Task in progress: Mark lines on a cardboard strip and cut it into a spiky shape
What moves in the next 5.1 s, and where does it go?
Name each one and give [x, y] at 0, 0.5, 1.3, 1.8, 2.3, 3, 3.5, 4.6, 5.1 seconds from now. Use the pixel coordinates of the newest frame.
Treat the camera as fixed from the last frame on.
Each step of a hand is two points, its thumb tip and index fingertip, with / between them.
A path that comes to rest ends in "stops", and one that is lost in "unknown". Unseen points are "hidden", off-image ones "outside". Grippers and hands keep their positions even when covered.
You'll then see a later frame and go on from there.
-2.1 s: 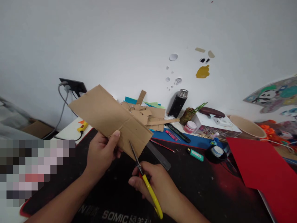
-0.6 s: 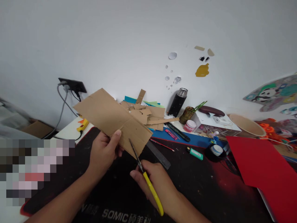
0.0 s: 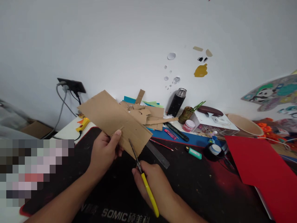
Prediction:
brown cardboard strip: [115, 123] [114, 123] [108, 120] [99, 115] [107, 119] [104, 117] [102, 116] [103, 118] [97, 116]
left hand: [121, 130]/[117, 138] [120, 130]/[116, 138] [116, 127]/[112, 139] [109, 122]/[103, 129] [114, 124]/[110, 131] [114, 126]/[112, 137] [114, 126]/[110, 140] [115, 127]/[110, 137] [106, 121]/[104, 132]
right hand: [133, 170]/[138, 179] [131, 171]/[137, 180] [125, 178]/[131, 179] [123, 184]/[129, 183] [121, 182]/[128, 180] [119, 189]/[128, 179] [117, 196]/[129, 181] [119, 189]/[130, 176] [122, 187]/[130, 174]

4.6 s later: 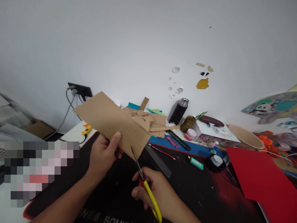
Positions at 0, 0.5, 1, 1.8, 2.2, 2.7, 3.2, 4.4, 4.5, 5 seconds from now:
brown cardboard strip: [112, 125] [106, 122] [113, 126] [120, 127] [122, 124] [101, 116] [138, 133] stops
scissors with yellow and red handles: [144, 181] [144, 179] [145, 180] [147, 181] [149, 175] [151, 173] [164, 163] [167, 160] stops
left hand: [122, 133]/[117, 143] [114, 128]/[111, 138] [119, 131]/[117, 138] [127, 131]/[121, 140] [137, 139]/[128, 142] [118, 127]/[111, 130] [144, 148]/[137, 154] [148, 154]/[142, 159] [149, 157]/[143, 161] [149, 155]/[141, 162]
right hand: [124, 195]/[132, 183] [128, 194]/[133, 181] [128, 188]/[133, 181] [132, 185]/[133, 185] [132, 174]/[137, 178] [135, 170]/[139, 175] [156, 151]/[155, 164] [158, 149]/[159, 160] stops

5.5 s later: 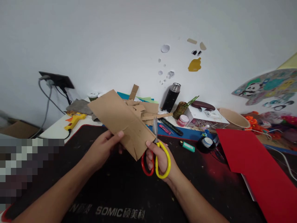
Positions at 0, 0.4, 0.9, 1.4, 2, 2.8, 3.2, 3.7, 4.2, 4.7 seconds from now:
brown cardboard strip: [122, 123] [97, 117] [95, 117] [88, 116] [94, 117] [93, 117] [92, 116] [102, 120] [109, 123] [107, 122]
scissors with yellow and red handles: [155, 147] [145, 157] [135, 174] [137, 169] stops
left hand: [126, 132]/[125, 137] [98, 117]/[92, 117] [95, 117]/[89, 118] [91, 116]/[86, 119] [101, 119]/[96, 124] [101, 118]/[95, 127] [102, 119]/[96, 129] [106, 122]/[104, 130] [110, 124]/[109, 134] [111, 126]/[110, 138]
right hand: [145, 140]/[149, 149] [139, 150]/[133, 159] [127, 188]/[118, 179] [122, 169]/[124, 175] [122, 169]/[124, 175] [122, 169]/[125, 175] [121, 169]/[124, 176] [119, 170]/[125, 177] [121, 168]/[128, 176] [123, 169]/[129, 176]

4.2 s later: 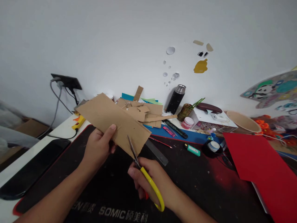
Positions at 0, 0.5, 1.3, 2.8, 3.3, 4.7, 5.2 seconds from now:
brown cardboard strip: [113, 124] [111, 123] [110, 123] [110, 122] [107, 121] [108, 122] [104, 119]
left hand: [115, 125]/[114, 135] [116, 126]/[114, 138] [115, 126]/[113, 140] [114, 126]/[112, 138] [112, 125]/[109, 138] [113, 126]/[110, 139] [113, 125]/[108, 135]
right hand: [125, 169]/[131, 178] [126, 170]/[132, 177] [128, 169]/[135, 178] [125, 172]/[130, 178] [114, 192]/[127, 179] [122, 174]/[129, 178] [115, 195]/[126, 177]

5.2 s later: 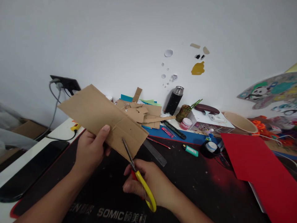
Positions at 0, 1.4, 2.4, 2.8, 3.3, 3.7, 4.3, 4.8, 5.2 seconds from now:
brown cardboard strip: [104, 120] [104, 121] [103, 120] [106, 122] [109, 123] stops
scissors with yellow and red handles: [137, 173] [137, 170] [140, 172] [142, 172] [143, 168] [143, 168] [142, 170] stops
left hand: [113, 126]/[108, 136] [111, 124]/[107, 133] [110, 126]/[106, 143] [114, 129]/[111, 144] [117, 129]/[114, 144] [117, 129]/[114, 142] [118, 129]/[115, 143] [118, 130]/[113, 145] [118, 129]/[114, 142]
right hand: [114, 195]/[125, 178] [118, 187]/[126, 174] [118, 182]/[127, 175] [122, 174]/[129, 175] [125, 166]/[132, 173] [127, 167]/[134, 175] [131, 167]/[135, 173] [128, 170]/[132, 174] [125, 173]/[132, 175]

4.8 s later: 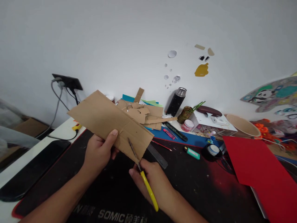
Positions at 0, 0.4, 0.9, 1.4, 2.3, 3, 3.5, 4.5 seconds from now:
brown cardboard strip: [110, 125] [111, 125] [113, 126] [112, 126] [106, 120] [138, 132] [140, 130] [109, 111]
scissors with yellow and red handles: [142, 172] [142, 172] [142, 171] [141, 173] [156, 157] [159, 155] [156, 156] [144, 167]
left hand: [120, 131]/[115, 146] [120, 130]/[116, 144] [118, 129]/[115, 140] [119, 130]/[115, 144] [111, 122]/[105, 125] [132, 133]/[128, 141] [135, 138]/[129, 144] [106, 120]/[103, 125]
right hand: [130, 172]/[133, 176] [126, 174]/[133, 177] [124, 178]/[133, 177] [128, 173]/[134, 177] [146, 147]/[145, 153] [148, 146]/[149, 154] [146, 147]/[147, 156] [144, 168]/[127, 166]

